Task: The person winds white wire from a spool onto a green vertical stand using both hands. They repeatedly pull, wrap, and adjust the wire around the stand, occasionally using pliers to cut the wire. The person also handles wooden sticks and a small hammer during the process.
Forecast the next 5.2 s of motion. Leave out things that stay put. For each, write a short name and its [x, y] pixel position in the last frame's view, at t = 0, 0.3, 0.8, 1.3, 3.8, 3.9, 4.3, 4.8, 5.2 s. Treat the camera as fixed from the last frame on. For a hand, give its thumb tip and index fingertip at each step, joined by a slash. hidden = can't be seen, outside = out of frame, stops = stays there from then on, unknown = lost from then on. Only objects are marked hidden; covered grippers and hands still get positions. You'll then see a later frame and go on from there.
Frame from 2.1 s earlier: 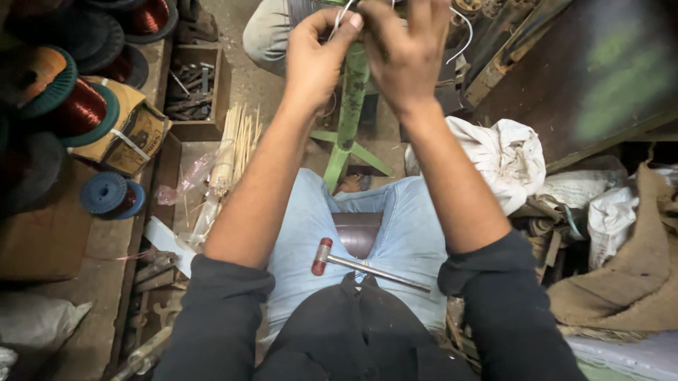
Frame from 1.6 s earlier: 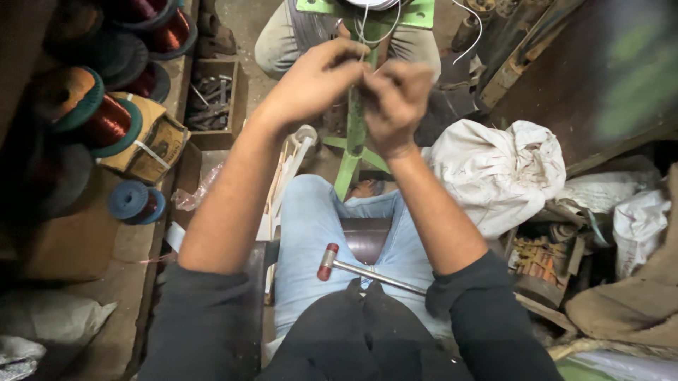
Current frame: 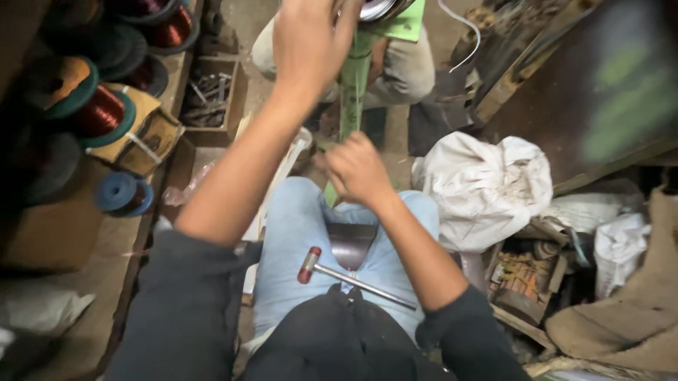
metal cutting pliers: hidden hidden hidden hidden [381, 296] [372, 294] [372, 271] [381, 251] [388, 236]
white wire strand: hidden [347, 49] [353, 32] [355, 26] hidden hidden hidden hidden hidden
right hand: [317, 167]/[329, 166] [367, 126]/[351, 131] [371, 94]/[370, 70] outside/[418, 8] [369, 292]/[370, 281] [361, 297]/[364, 283] [362, 283]/[365, 258] [357, 128]/[333, 72] [394, 210]/[384, 190]

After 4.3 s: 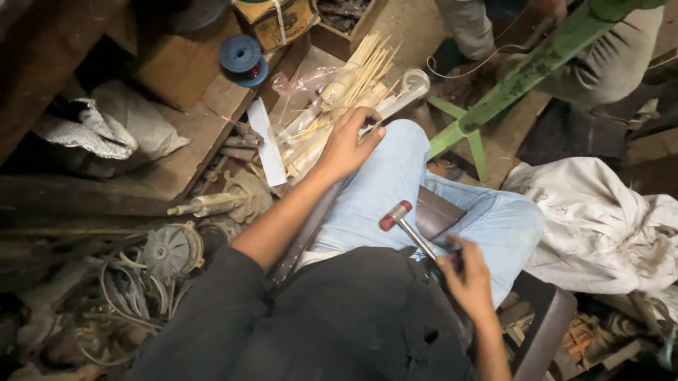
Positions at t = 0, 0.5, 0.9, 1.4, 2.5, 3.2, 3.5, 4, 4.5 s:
metal cutting pliers: [456, 257] [481, 247] [502, 239] [529, 229] [586, 153] outside outside outside outside
left hand: [381, 134]/[376, 119] [406, 180]/[408, 167] [405, 187]/[406, 178] [419, 132]/[413, 123] [584, 86]/[556, 79] outside outside outside/[608, 7] outside/[594, 13]
right hand: [440, 262]/[454, 242] [631, 122]/[613, 36] [528, 216]/[521, 189] [500, 220]/[503, 202] [519, 168]/[538, 156] [619, 81]/[591, 69] [638, 38]/[596, 31] [629, 41]/[593, 30] [620, 21]/[575, 50]

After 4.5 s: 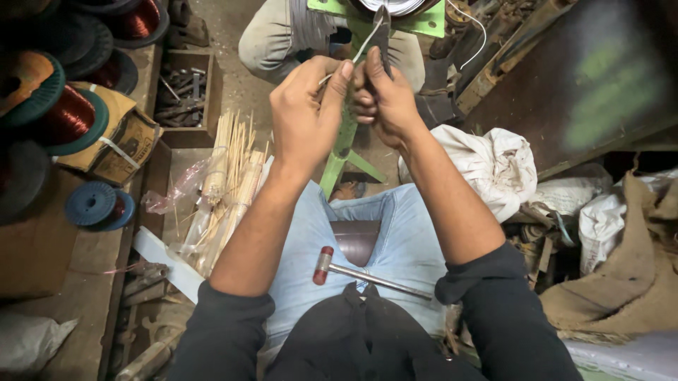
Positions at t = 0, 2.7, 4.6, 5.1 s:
metal cutting pliers: [378, 48] [401, 299] stops
left hand: [347, 64]/[343, 73] [343, 64]/[340, 51] [378, 188]/[382, 174] [390, 33]/[370, 7]
right hand: [372, 57]/[361, 85] [466, 97]/[472, 88] unknown

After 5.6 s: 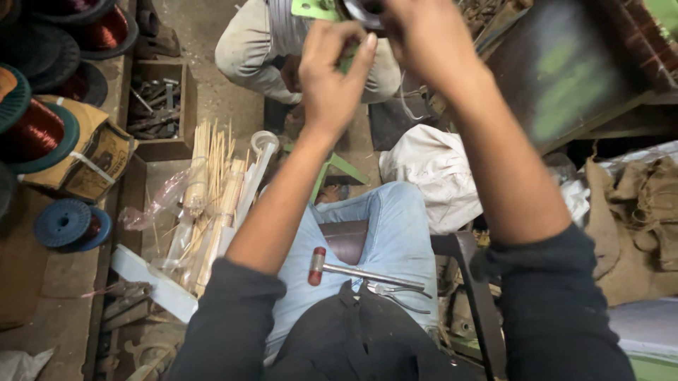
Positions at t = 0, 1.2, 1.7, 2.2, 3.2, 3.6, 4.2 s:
white wire strand: hidden [348, 37] [352, 39] [346, 16] [382, 78] [376, 89] [378, 62]
round motor stator with white windings: hidden [364, 8] [375, 10] [386, 8] [417, 3] stops
left hand: [372, 44]/[363, 36] [339, 76]/[347, 61] [348, 71]/[353, 59] [371, 41]/[357, 26] [379, 13]/[346, 14] outside/[356, 5] [383, 94]/[374, 99]

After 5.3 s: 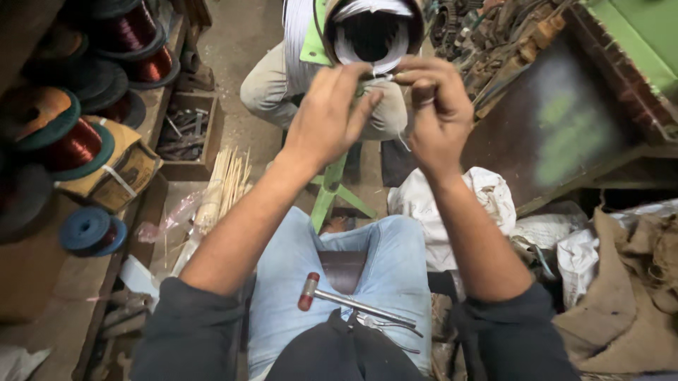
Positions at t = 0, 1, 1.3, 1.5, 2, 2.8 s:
metal cutting pliers: [386, 327] [386, 327] [390, 332] [390, 334] [389, 213] [371, 110]
white wire strand: [379, 77] [409, 110] [355, 87] [347, 102] [345, 108] [341, 110]
left hand: [374, 104]/[367, 86] [389, 90]/[399, 71] [337, 95]/[331, 96] [319, 130]/[317, 132] [320, 146]/[320, 143] [318, 147]/[318, 146]
right hand: [412, 89]/[398, 87] [379, 329]/[387, 317] [383, 318]/[387, 304] [393, 342]/[386, 325] [387, 231]/[377, 219] [379, 111]/[365, 130]

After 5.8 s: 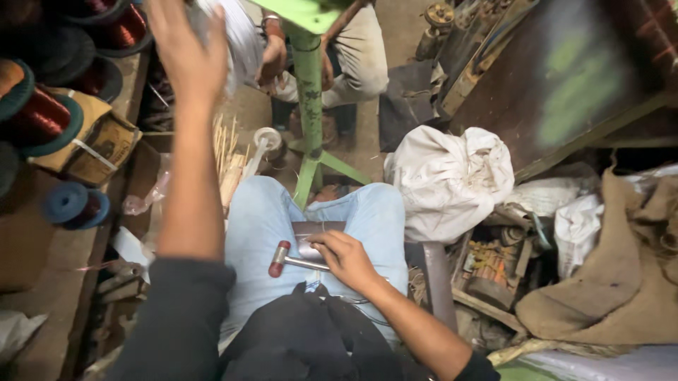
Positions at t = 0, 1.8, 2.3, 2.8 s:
white wire strand: hidden [295, 16] [305, 28] [316, 43]
coiled bundle of white wire: [235, 42] [336, 90] stops
right hand: [318, 248]/[313, 241] [283, 14]/[300, 8] outside [330, 20]/outside

